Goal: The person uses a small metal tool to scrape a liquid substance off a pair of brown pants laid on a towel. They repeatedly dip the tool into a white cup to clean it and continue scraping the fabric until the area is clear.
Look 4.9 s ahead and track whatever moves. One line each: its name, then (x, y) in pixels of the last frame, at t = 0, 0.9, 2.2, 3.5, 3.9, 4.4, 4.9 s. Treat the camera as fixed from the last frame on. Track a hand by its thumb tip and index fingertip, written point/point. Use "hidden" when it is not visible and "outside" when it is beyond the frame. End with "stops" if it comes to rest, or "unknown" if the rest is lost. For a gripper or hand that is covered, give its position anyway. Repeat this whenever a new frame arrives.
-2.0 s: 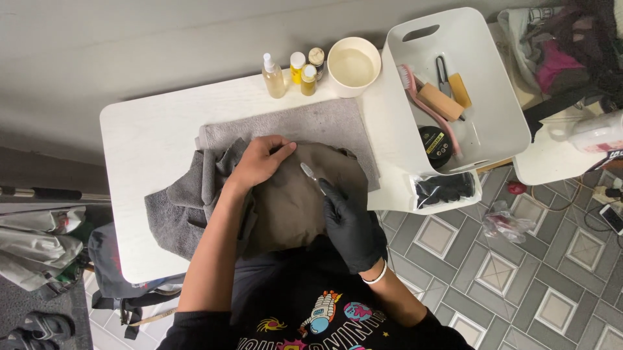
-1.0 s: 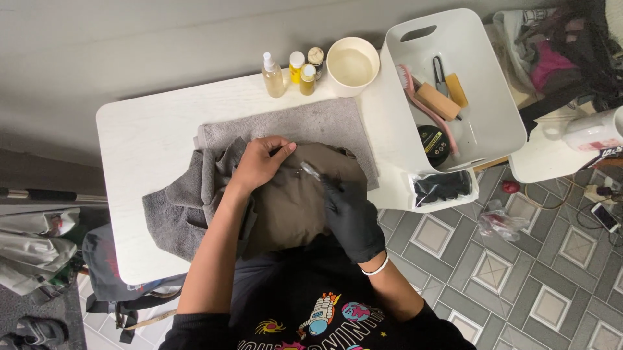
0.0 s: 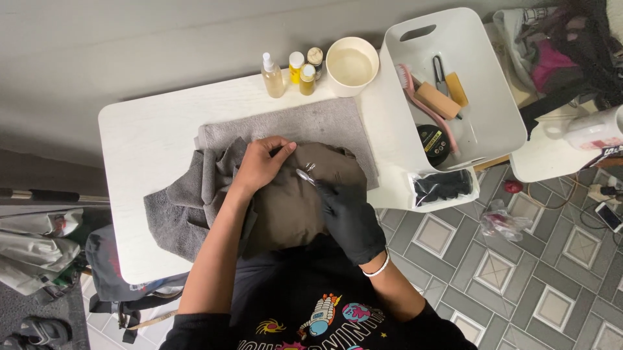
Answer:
small toothbrush-like tool: (315, 184) (312, 174) (311, 161) (318, 162) (323, 162) (311, 179) (318, 176)
left hand: (292, 143)/(294, 150) (291, 137)/(294, 149) (291, 135)/(294, 151) (287, 150)/(293, 137) (285, 147)/(289, 133) (286, 147)/(292, 131) (286, 149)/(293, 136)
right hand: (322, 198)/(313, 179) (325, 183)/(318, 168) (318, 170)/(311, 152) (318, 163)/(309, 142) (320, 166)/(314, 148) (312, 189)/(314, 183) (327, 189)/(329, 202)

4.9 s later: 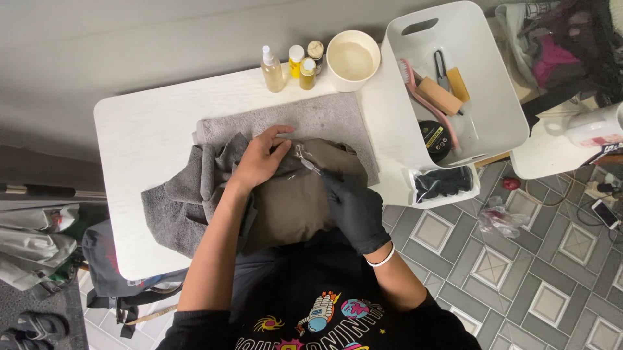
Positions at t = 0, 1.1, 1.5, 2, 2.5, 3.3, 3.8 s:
small toothbrush-like tool: (319, 172) (332, 172) (333, 172) (336, 172) (328, 170) (315, 163) (314, 155)
left hand: (287, 144)/(294, 131) (315, 195)/(283, 144) (316, 197)/(289, 148) (316, 197)/(287, 147) stops
right hand: (328, 185)/(330, 198) (337, 183)/(335, 176) (336, 187)/(334, 175) (336, 188)/(338, 170) (334, 173)/(340, 158) (317, 170)/(319, 170) (308, 162)/(318, 147)

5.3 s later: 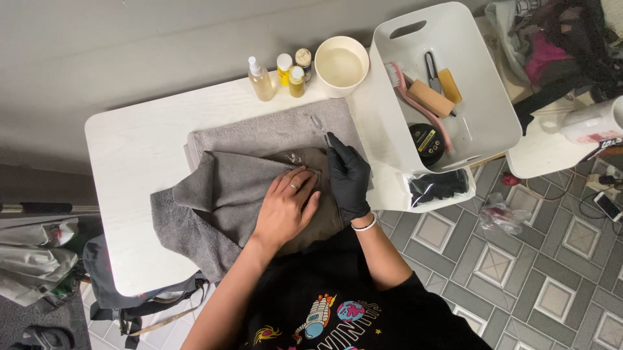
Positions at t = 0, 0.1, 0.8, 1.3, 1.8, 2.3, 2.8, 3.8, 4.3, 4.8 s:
small toothbrush-like tool: (325, 136) (326, 135) (325, 136) (325, 135) (326, 133) (327, 135) (337, 130) (348, 95) (346, 73) (346, 71)
dark gray cloth: (220, 204) (219, 202) (214, 201) (207, 200) (198, 205) (205, 206) (194, 215) (184, 207) stops
left hand: (319, 192)/(317, 178) (316, 192)/(310, 177) (294, 167)/(301, 151) (281, 165)/(283, 151) (262, 172)/(265, 156) (283, 189)/(291, 184) (186, 171)/(185, 165) (326, 189)/(294, 144) (319, 186)/(289, 145) (318, 186)/(288, 145)
right hand: (327, 149)/(330, 135) (328, 148)/(331, 134) (329, 147)/(332, 134) (329, 147)/(331, 132) (332, 149)/(332, 134) (332, 147)/(332, 132) (340, 148)/(341, 134) (352, 120)/(354, 102) (347, 73)/(351, 69) (347, 71)/(352, 63)

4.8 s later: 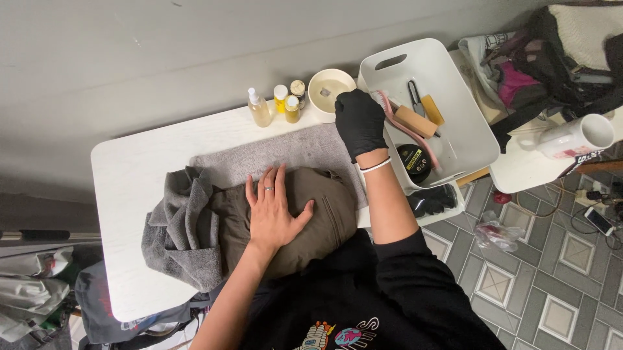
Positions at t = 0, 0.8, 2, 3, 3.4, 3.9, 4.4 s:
small toothbrush-like tool: (337, 98) (341, 91) (339, 162) (327, 204) stops
left hand: (313, 203)/(285, 165) (318, 211)/(288, 168) (316, 215)/(289, 172) (320, 223)/(290, 170) stops
right hand: (337, 98)/(342, 91) (348, 110)/(345, 92) (348, 185)/(343, 166) (330, 226)/(328, 206) (331, 220)/(329, 197) (332, 223)/(329, 203) (331, 216)/(336, 198)

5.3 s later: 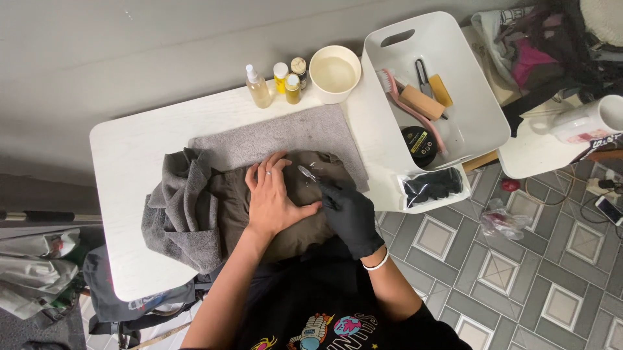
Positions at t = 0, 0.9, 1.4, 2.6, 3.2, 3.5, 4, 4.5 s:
small toothbrush-like tool: (316, 181) (320, 164) (312, 166) (324, 180) (327, 186) (326, 193) (333, 186) (330, 185)
right hand: (320, 198)/(320, 181) (314, 178)/(320, 155) (322, 175)/(325, 150) (330, 184)/(337, 170) (331, 198)/(330, 186) (329, 202)/(333, 192) (339, 201)/(338, 190) (338, 193)/(343, 180)

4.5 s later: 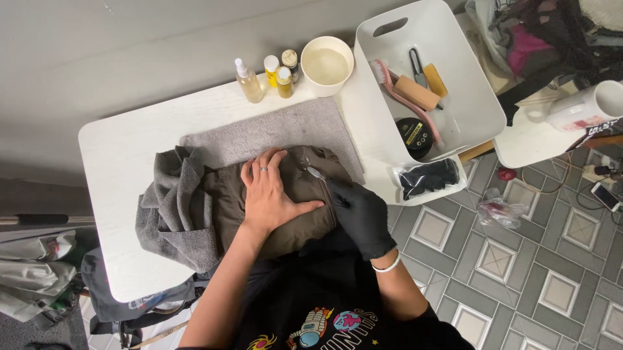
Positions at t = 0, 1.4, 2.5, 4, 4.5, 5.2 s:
small toothbrush-like tool: (325, 180) (321, 162) (339, 179) (333, 181) (324, 176) (321, 168)
right hand: (334, 188)/(339, 175) (318, 178)/(326, 166) (346, 196)/(342, 183) (343, 199)/(337, 188) (329, 190)/(339, 171) (325, 177)/(321, 164)

